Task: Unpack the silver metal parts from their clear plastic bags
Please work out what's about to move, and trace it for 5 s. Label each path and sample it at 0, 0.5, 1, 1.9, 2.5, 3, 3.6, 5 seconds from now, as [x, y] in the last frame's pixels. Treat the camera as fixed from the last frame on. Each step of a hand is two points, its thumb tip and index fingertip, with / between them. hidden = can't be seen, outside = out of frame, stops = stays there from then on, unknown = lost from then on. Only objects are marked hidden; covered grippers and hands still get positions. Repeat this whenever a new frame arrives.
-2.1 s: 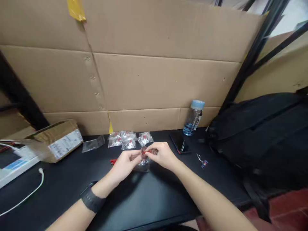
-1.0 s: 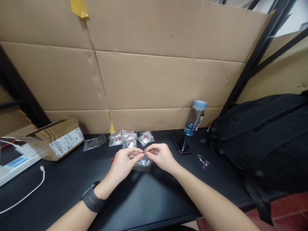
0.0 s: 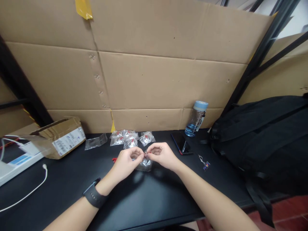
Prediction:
left hand: [144, 155]/[145, 158] [147, 156]/[146, 153] [148, 157]/[148, 152] [147, 154]/[147, 150] [147, 155]/[147, 151] [146, 152]/[145, 150] [147, 154]/[146, 152] [140, 153]/[142, 154]
right hand: [145, 157]/[147, 154] [146, 156]/[150, 152] [147, 156]/[152, 152] [146, 158]/[152, 152] [146, 158]/[150, 152] [148, 154]/[146, 152] [150, 154]/[147, 155] [141, 163]/[140, 151]

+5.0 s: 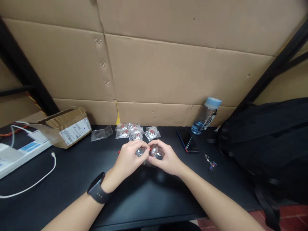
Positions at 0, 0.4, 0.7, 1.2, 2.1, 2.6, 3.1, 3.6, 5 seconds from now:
silver metal disc: [154, 151] [157, 152] [170, 139] [168, 141] hidden hidden hidden [169, 138] [169, 138]
silver metal disc: hidden hidden [161, 150] [161, 150] [162, 151] [162, 149] [149, 148] [148, 150] [153, 156]
red cord: hidden hidden [123, 151] [123, 151] [143, 147] [145, 147] [146, 150] [144, 150] [149, 154]
left hand: [147, 149]/[149, 150] [139, 144]/[140, 143] [122, 152]/[126, 143] [125, 149]/[125, 149] [144, 148]/[146, 144] [145, 147]/[146, 147] [150, 151]/[150, 152] [147, 150]/[149, 152] [151, 162]/[155, 148]
right hand: [149, 159]/[148, 147] [152, 161]/[151, 150] [164, 145]/[167, 140] [164, 145]/[161, 139] [165, 156]/[158, 148] [164, 153]/[157, 146] [151, 156]/[152, 147] [148, 158]/[151, 149] [156, 157]/[157, 161]

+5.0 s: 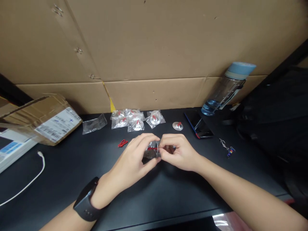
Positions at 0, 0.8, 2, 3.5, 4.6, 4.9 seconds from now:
silver metal disc: [178, 126] [178, 126] [172, 128] [159, 142] [170, 148] [166, 150]
silver metal disc: [158, 149] [151, 146] [146, 140] [154, 144] [169, 150] [165, 151]
red cord: [153, 149] [159, 147] [146, 139] [150, 144] hidden hidden
left hand: [156, 157]/[161, 141] [153, 154]/[153, 140] [145, 140]/[147, 141] [153, 145]/[153, 145] [147, 172]/[160, 156] [144, 172]/[160, 159]
right hand: [162, 151]/[164, 157] [165, 149]/[167, 156] [175, 127]/[172, 128] [157, 151]/[153, 137] [165, 160]/[163, 149] [163, 161]/[162, 150]

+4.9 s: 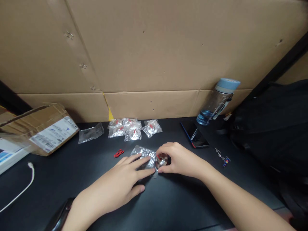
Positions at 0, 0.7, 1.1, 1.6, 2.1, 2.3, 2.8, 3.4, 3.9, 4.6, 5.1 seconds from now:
silver metal disc: [162, 160] [152, 161] [152, 159] [151, 155] [160, 142] [162, 137] [155, 160] [154, 162] [154, 162] [148, 160] [148, 157]
silver metal disc: [162, 161] [152, 162] [152, 160] [151, 155] [160, 142] [162, 138] [155, 160] [154, 163] [154, 162] [148, 161] [148, 157]
clear plastic bag: [144, 157] [143, 157] [143, 159] [146, 162] [149, 158] [146, 160] [137, 167] [138, 158] [139, 157] [139, 157] [141, 156]
red cord: hidden hidden hidden hidden [161, 149] [164, 145] [162, 164] hidden hidden hidden hidden
left hand: [139, 184]/[156, 170] [139, 185]/[157, 174] [139, 186]/[158, 175] [140, 181]/[155, 170] [144, 159]/[145, 162] [140, 151]/[143, 153] [138, 191]/[147, 175] [138, 188]/[153, 172] [136, 184]/[153, 172] [136, 184]/[153, 173] [136, 184]/[155, 174]
right hand: [159, 172]/[158, 160] [156, 164]/[153, 158] [154, 166]/[150, 156] [157, 155]/[150, 157] [164, 144]/[162, 144] [166, 139]/[165, 140] [161, 161]/[158, 161] [159, 161]/[159, 166] [161, 160]/[160, 166] [152, 163]/[151, 163] [153, 161]/[155, 158]

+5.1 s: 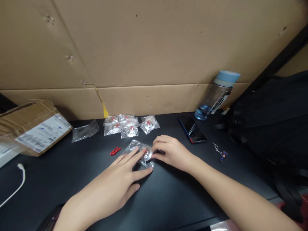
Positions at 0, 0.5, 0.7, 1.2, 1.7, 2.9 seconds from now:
silver metal disc: [146, 153] [139, 149] [139, 149] [139, 149] [139, 149] hidden
silver metal disc: [146, 154] [139, 150] [139, 150] [139, 150] [139, 150] hidden
silver metal disc: hidden hidden hidden [164, 149] [165, 150] [147, 156]
red cord: [115, 151] [115, 151] [115, 151] [118, 151] [126, 146] [145, 157]
left hand: [133, 182]/[153, 171] [135, 183]/[153, 172] [136, 179]/[153, 171] [115, 152]/[117, 151] [128, 145]/[127, 148] [143, 156]/[148, 157]
right hand: [151, 158]/[153, 154] [147, 149]/[149, 148] [149, 152]/[147, 148] [167, 156]/[160, 148] [169, 158]/[161, 150] [151, 168]/[147, 145]

